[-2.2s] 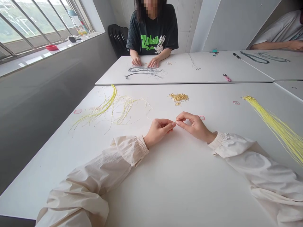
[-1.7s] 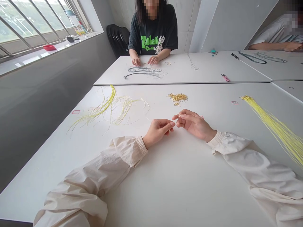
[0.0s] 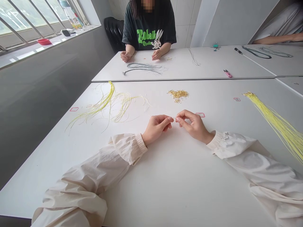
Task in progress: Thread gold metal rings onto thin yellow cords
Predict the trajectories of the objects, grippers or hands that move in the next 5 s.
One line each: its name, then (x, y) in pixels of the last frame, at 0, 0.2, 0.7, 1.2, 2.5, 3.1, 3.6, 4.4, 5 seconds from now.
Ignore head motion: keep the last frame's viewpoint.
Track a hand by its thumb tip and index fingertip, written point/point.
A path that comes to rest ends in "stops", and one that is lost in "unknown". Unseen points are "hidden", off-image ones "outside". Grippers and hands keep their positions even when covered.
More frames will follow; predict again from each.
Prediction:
thin pale yellow cord: (175, 121) (175, 120) (173, 122) (174, 122) (191, 114) (172, 145) (174, 148) (171, 126) (168, 127)
small gold metal ring: (173, 120) (172, 119) hidden hidden (165, 140) (167, 117) (167, 120) (168, 126) (169, 130)
left hand: (173, 118)/(174, 124) (172, 117)/(173, 123) (173, 120)/(174, 126) (174, 122)/(174, 127) (163, 140)/(165, 147) (158, 120)/(160, 124) (158, 121)/(162, 123) (168, 129)/(171, 130) (170, 130)/(171, 133)
right hand: (178, 120)/(178, 122) (178, 119)/(178, 122) (175, 120)/(175, 123) (175, 121)/(176, 124) (224, 84)/(224, 82) (178, 132)/(174, 134) (180, 133)/(176, 133) (171, 124)/(173, 126) (170, 130)/(170, 133)

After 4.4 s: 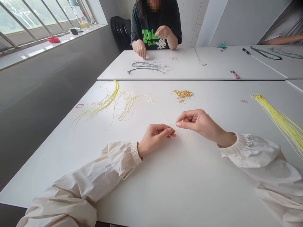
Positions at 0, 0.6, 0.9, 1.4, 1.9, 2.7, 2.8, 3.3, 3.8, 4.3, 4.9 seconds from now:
right hand: (177, 124)/(179, 126) (175, 130)/(175, 134) (176, 132)/(178, 137) (177, 131)/(180, 136) (179, 130)/(180, 135) (176, 129)/(176, 130) (176, 128)/(177, 130) (177, 128)/(178, 131) (177, 129)/(177, 133) stops

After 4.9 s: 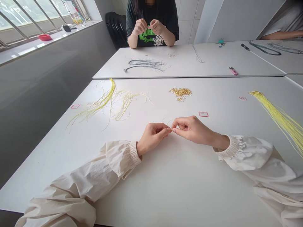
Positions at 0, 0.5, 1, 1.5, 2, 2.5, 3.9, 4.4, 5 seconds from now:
left hand: (172, 130)/(171, 136) (172, 130)/(170, 136) (171, 129)/(169, 135) (170, 129)/(169, 135) (167, 129)/(171, 134) (172, 130)/(170, 136) (169, 130)/(171, 136) (172, 130)/(169, 138) (167, 124)/(167, 130)

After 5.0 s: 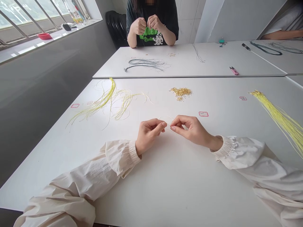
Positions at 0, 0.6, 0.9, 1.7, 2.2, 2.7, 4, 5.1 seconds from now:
left hand: (167, 124)/(166, 130) (171, 130)/(168, 137) (172, 131)/(169, 137) (168, 122)/(168, 129) (170, 126)/(169, 132) (172, 128)/(170, 133) (170, 123)/(169, 129) (172, 127)/(171, 131)

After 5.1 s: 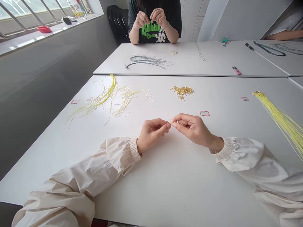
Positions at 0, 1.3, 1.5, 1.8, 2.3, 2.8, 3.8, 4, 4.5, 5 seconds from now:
thin pale yellow cord: (172, 124) (181, 133) (189, 137) (190, 138) (187, 141) (188, 142) (185, 144) (187, 145) (188, 147) (190, 151)
left hand: (171, 126)/(170, 130) (171, 129)/(171, 134) (172, 132)/(173, 136) (172, 131)/(172, 134) (169, 124)/(169, 128) (171, 124)/(170, 130) (169, 121)/(168, 127) (169, 122)/(168, 127) (172, 131)/(172, 136) (172, 131)/(172, 135)

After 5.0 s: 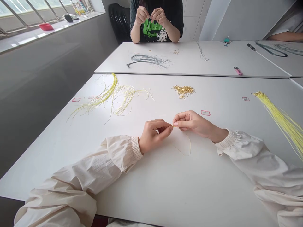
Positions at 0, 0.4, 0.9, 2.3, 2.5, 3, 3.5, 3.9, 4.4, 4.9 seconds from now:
thin pale yellow cord: (190, 148) (188, 147) (190, 150) (190, 157) (190, 158) (189, 159) (188, 159) (187, 157) (186, 159) (188, 163)
left hand: (173, 129)/(172, 133) (170, 121)/(168, 126) (173, 128)/(173, 133) (173, 128)/(172, 132) (171, 123)/(169, 127) (172, 121)/(170, 125) (171, 120)/(169, 125) (170, 119)/(168, 124) (173, 126)/(171, 131) (172, 125)/(169, 130)
right hand: (174, 125)/(177, 128) (175, 125)/(176, 129) (172, 123)/(173, 126) (173, 124)/(176, 127) (172, 123)/(175, 127) (173, 119)/(174, 122) (174, 120)/(175, 121) (174, 124)/(173, 126) (173, 123)/(175, 127) (172, 123)/(175, 126)

